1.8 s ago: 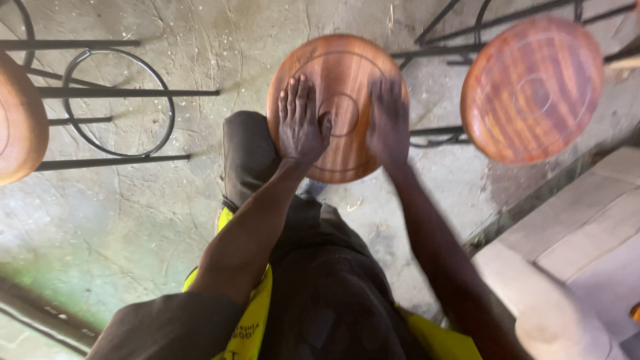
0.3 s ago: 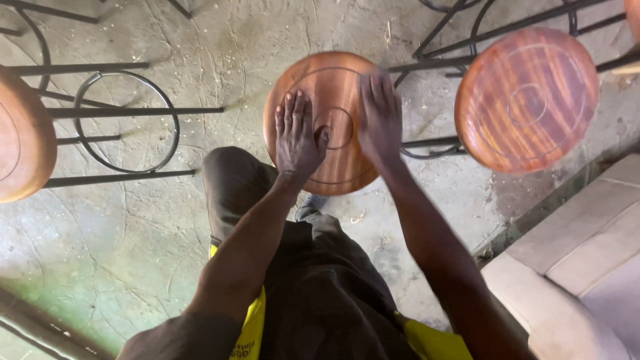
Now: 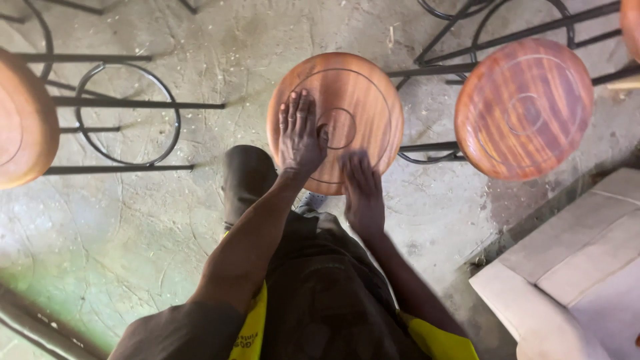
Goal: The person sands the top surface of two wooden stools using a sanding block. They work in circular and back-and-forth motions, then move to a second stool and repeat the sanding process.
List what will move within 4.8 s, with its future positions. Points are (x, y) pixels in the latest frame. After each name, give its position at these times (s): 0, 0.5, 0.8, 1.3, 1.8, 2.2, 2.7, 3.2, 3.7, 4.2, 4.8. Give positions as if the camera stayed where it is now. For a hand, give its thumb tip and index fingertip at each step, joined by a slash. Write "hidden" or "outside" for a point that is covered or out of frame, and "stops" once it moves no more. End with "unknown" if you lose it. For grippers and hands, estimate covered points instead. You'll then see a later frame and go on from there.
small grey sandpaper piece: (353, 158) (339, 151) (338, 78) (343, 65) (334, 52) (330, 70) (362, 56) (371, 62) (382, 63) (339, 46) (299, 59)
left hand: (326, 127)/(313, 100) (314, 129)/(309, 102) (300, 123)/(290, 98) (291, 118)/(274, 108) (282, 117)/(268, 103) stops
right hand: (350, 179)/(345, 153) (345, 185)/(335, 152) (341, 117)/(331, 87) (343, 109)/(332, 77) (336, 101)/(323, 64) (331, 118)/(320, 79) (353, 76)/(346, 51) (365, 83)/(362, 78) (367, 76)/(365, 61) (332, 89)/(321, 57) (323, 95)/(297, 58)

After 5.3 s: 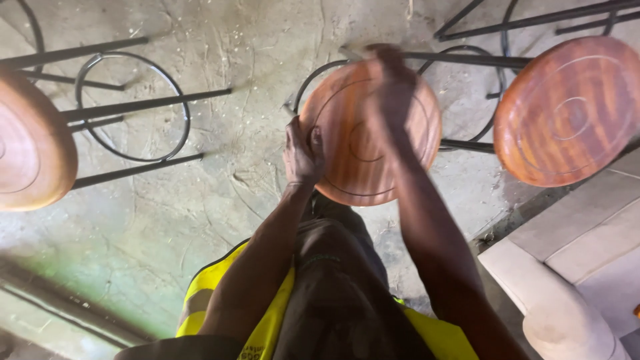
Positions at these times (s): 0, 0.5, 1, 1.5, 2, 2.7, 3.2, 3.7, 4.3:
small grey sandpaper piece: (381, 54) (418, 59) (334, 85) (399, 59) (422, 170) (443, 112) (444, 127) (441, 105) (396, 60)
right hand: (370, 66)/(355, 70) (392, 108)/(396, 69) (341, 112)/(334, 89) (391, 106)/(378, 62) (402, 184)/(417, 163) (437, 113)/(440, 102) (440, 136)/(432, 127) (432, 121)/(435, 103) (400, 75)/(398, 56)

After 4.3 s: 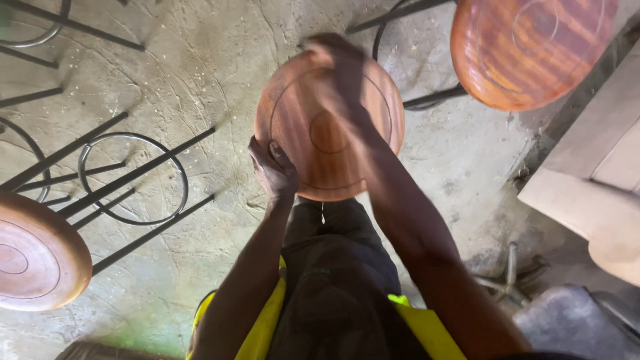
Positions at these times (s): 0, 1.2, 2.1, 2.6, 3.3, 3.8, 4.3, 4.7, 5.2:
small grey sandpaper piece: (317, 45) (279, 103) (264, 73) (272, 69) (285, 161) (291, 144) (302, 163) (306, 179) (327, 157)
left hand: (269, 146)/(256, 138) (262, 148)/(253, 135) (251, 157)/(266, 165) (250, 159)/(266, 166) (256, 151)/(273, 149) (258, 150)/(274, 144) (258, 157)/(270, 148) (266, 158)/(272, 157) (271, 156)/(272, 159)
right hand: (327, 58)/(318, 41) (306, 143)/(273, 121) (276, 60)/(257, 42) (282, 66)/(273, 46) (282, 168)/(266, 153) (290, 155)/(279, 138) (305, 164)/(290, 148) (304, 171)/(295, 159) (330, 157)/(320, 136)

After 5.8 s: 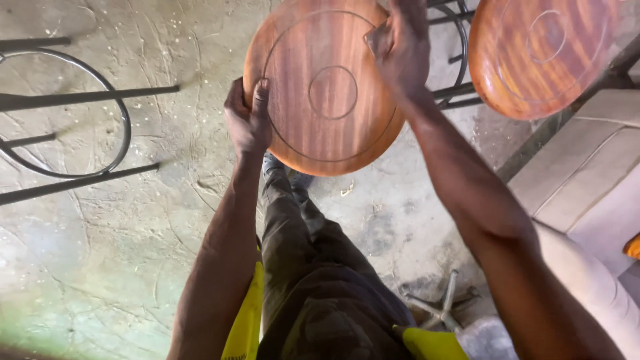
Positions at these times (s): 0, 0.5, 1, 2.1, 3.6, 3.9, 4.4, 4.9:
small grey sandpaper piece: (378, 40) (354, 109) (319, 137) (407, 112) outside (263, 22) outside (254, 107)
left hand: (263, 80)/(259, 90) (261, 79)/(260, 91) (262, 74)/(262, 83) (257, 73)/(257, 75) (294, 124)/(274, 125) (292, 133)/(272, 129) (285, 128)/(271, 123) (283, 130)/(267, 128)
right hand: (381, 35)/outside (357, 103)/(352, 88) (314, 131)/(309, 133) (394, 96)/(413, 94) (292, 34)/(278, 12) (281, 74)/(260, 59) (285, 30)/(259, 18) (266, 93)/(255, 102)

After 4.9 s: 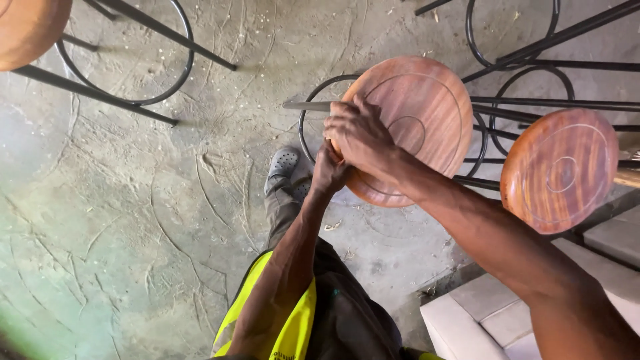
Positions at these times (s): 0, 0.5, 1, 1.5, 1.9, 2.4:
small grey sandpaper piece: (335, 120) (378, 78) (341, 126) (376, 79) (343, 129) (380, 91)
right hand: (352, 115)/(337, 116) (373, 121)/(355, 86) (355, 151)/(329, 130) (376, 121)/(356, 87) (361, 143)/(337, 125) (384, 121)/(362, 94)

